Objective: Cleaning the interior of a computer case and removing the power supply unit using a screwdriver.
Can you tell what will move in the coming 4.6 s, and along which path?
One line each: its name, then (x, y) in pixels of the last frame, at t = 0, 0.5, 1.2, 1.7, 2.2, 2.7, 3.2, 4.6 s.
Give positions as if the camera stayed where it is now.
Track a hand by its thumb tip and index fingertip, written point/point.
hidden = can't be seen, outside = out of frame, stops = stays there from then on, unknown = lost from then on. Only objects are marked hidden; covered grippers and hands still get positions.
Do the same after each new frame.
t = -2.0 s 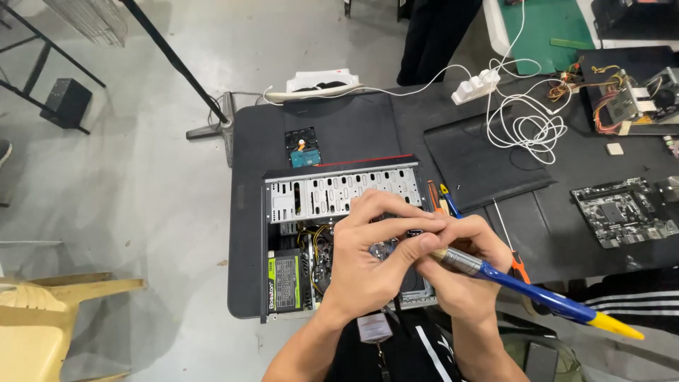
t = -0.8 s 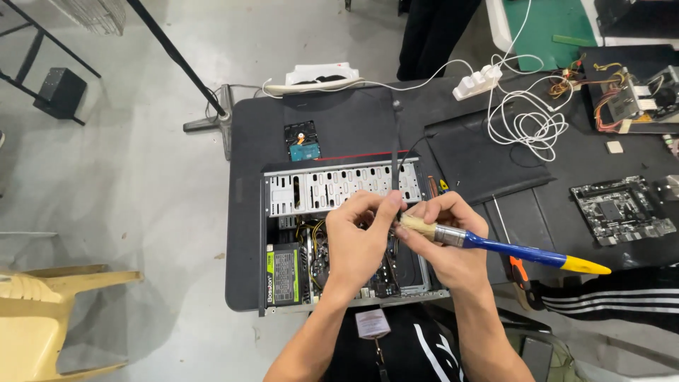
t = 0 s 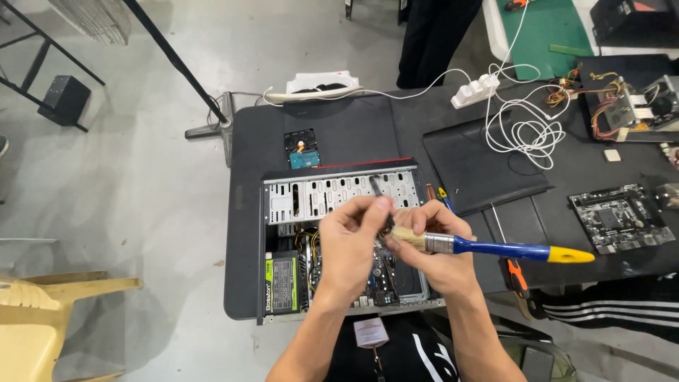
blue and yellow paintbrush: (490, 248) (473, 253) (454, 264) (490, 252) (470, 243) (459, 231) (406, 266) (488, 228)
black SATA data cable: (380, 199) (356, 179) (336, 186) (312, 184) (343, 197) (401, 163) (363, 208) (423, 226)
left hand: (390, 197)/(397, 201) (387, 211)/(383, 231) (368, 210)/(380, 213) (329, 193)/(349, 202) (370, 211)/(389, 216) (404, 254)/(416, 260) (335, 167)/(374, 164) (402, 249)/(418, 223)
right hand: (385, 242)/(415, 239) (379, 237)/(400, 234) (373, 249)/(394, 243) (427, 218)/(432, 208) (405, 223)/(415, 220) (441, 214)/(404, 202) (372, 257)/(376, 269) (452, 215)/(450, 224)

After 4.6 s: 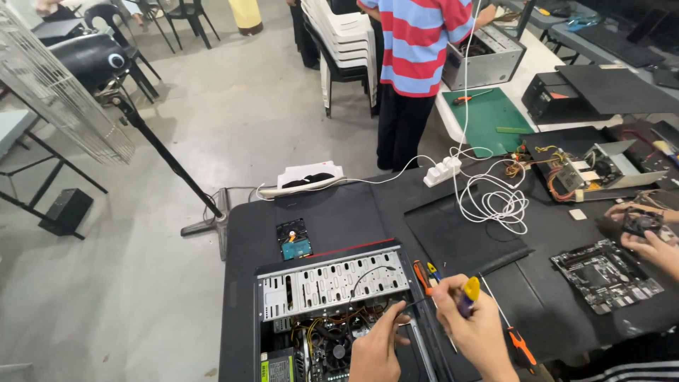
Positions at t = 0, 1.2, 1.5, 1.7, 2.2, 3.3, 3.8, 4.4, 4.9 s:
blue and yellow paintbrush: (466, 300) (345, 188) (331, 226) (335, 224) (435, 292) (451, 294) (442, 284) stops
black SATA data cable: (408, 305) (344, 232) (327, 238) (339, 248) (335, 231) stops
left hand: (393, 331)/(405, 302) (331, 212)/(327, 211) (315, 243)/(314, 243) (310, 243)/(308, 241) (253, 311)/(240, 319) (346, 327)/(352, 321) (352, 313)/(352, 312) (343, 305)/(340, 303) (358, 320)/(343, 300)
right hand: (432, 290)/(433, 300) (342, 197)/(349, 201) (331, 230)/(339, 229) (336, 226)/(345, 227) (418, 288)/(431, 296) (434, 308)/(437, 301) (384, 337)/(392, 326) (395, 331)/(399, 320) (388, 349)/(396, 340)

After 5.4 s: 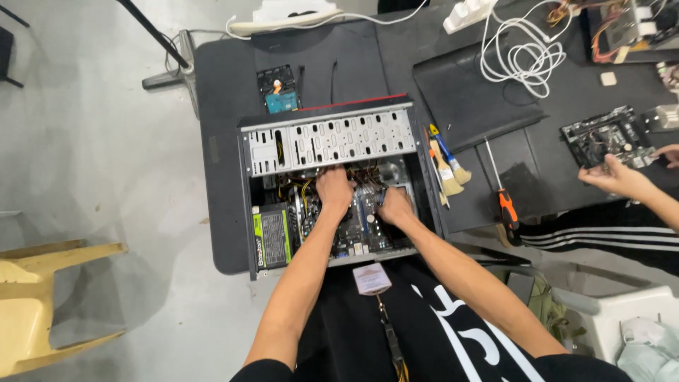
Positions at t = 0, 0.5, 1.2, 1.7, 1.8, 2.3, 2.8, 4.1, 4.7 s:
red and yellow drive power cable: hidden hidden hidden hidden hidden hidden hidden (353, 179) (237, 196)
left hand: (354, 184)/(341, 179) (353, 186)/(344, 191) (351, 187)/(345, 188) (354, 184)/(341, 177) (355, 184)/(340, 175) (356, 186)/(341, 176) (356, 187)/(340, 176) (367, 185)/(365, 185) (196, 209)/(211, 203)
right hand: (376, 208)/(385, 202) (380, 209)/(382, 201) (382, 215)/(385, 209) (397, 181)/(403, 178) (398, 183)/(403, 178) (383, 199)/(390, 192) (383, 196)/(384, 201) (388, 176)/(390, 178) (389, 181)/(394, 176)

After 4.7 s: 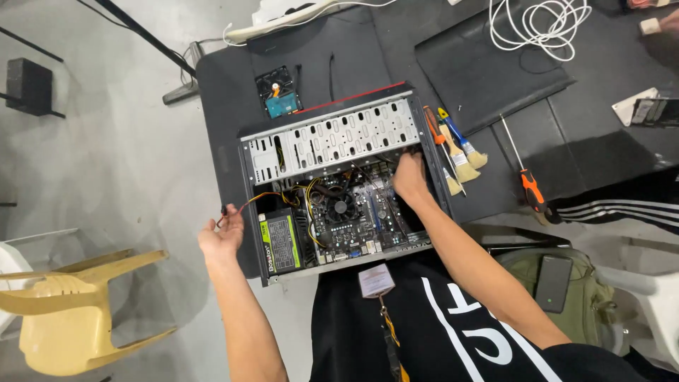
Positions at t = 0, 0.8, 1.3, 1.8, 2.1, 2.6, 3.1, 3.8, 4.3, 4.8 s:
black-sleeved 24-pin power cable: (327, 192) (327, 192) (327, 192) (327, 192) (327, 192) (327, 192) (338, 178) (345, 176) (342, 170) (344, 177)
left hand: (209, 220)/(223, 213) (370, 208)/(370, 208) (383, 214)/(383, 215) (383, 198)/(379, 200) (377, 214)/(376, 214) (360, 230)/(360, 223) (348, 197)/(336, 178) (344, 177)/(340, 172) (343, 184)/(342, 176) (333, 181)/(340, 183)
right hand: (397, 173)/(402, 167) (400, 235)/(404, 229) (392, 229)/(400, 225) (401, 174)/(409, 182) (420, 179)/(418, 182) (388, 181)/(393, 174) (351, 174)/(347, 164) (342, 172)/(342, 164) (348, 173)/(343, 168) (355, 181)/(355, 185)

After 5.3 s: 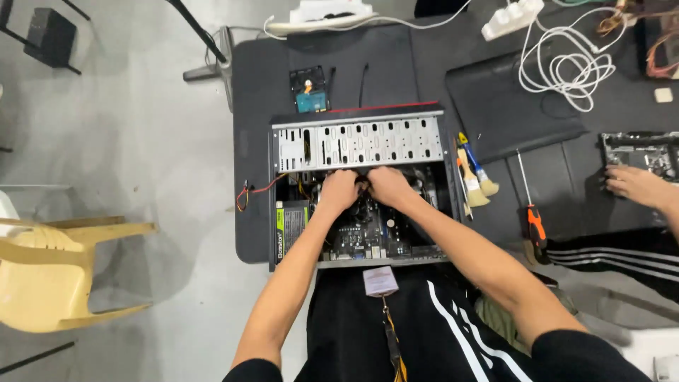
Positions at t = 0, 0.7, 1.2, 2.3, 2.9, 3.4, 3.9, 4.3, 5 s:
black-sleeved 24-pin power cable: (361, 184) (252, 174) (267, 174) (261, 173) (261, 170) (261, 171) (259, 166) (272, 172) (261, 170)
left hand: (358, 181)/(356, 177) (251, 168)/(255, 174) (266, 165)/(266, 172) (268, 166)/(264, 174) (268, 166)/(263, 175) (268, 166)/(263, 173) (265, 164)/(262, 170) (277, 172)/(268, 175) (274, 161)/(274, 158)
right hand: (370, 184)/(372, 183) (380, 167)/(378, 168) (341, 238)/(341, 236) (326, 246)/(331, 246) (326, 247)/(333, 247) (326, 244)/(333, 244) (323, 249)/(333, 247) (324, 243)/(333, 243) (330, 184)/(347, 192)

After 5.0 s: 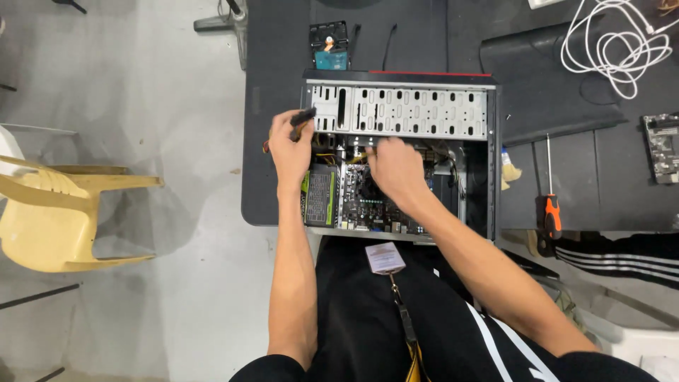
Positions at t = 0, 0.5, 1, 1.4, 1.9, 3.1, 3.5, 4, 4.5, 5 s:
orange and black screwdriver: (552, 195) (552, 195) (552, 195) (552, 195) (552, 195) (423, 196) (308, 301) (313, 307) stops
black-sleeved 24-pin power cable: (296, 129) (284, 147) (274, 147) (278, 131) (286, 127) (331, 118) stops
yellow and black CPU power cable: (355, 159) (308, 135) (287, 153) (266, 119) (274, 118) hidden (307, 187) stops
left hand: (309, 121)/(310, 118) (260, 124)/(268, 127) (279, 116)/(254, 135) (279, 109)/(272, 99) (299, 114)/(275, 101) (326, 228)/(322, 199) (309, 331)/(314, 329) (315, 333)/(314, 319) (318, 330)/(319, 320) (318, 328)/(318, 313)
right hand: (366, 152)/(381, 163) (309, 105)/(308, 94) (415, 160)/(413, 151) (481, 174)/(491, 150) (482, 168)/(494, 146) (420, 184)/(421, 176) (321, 252)/(315, 253) (318, 259)/(314, 269) (323, 253)/(322, 267) (323, 251)/(323, 264)

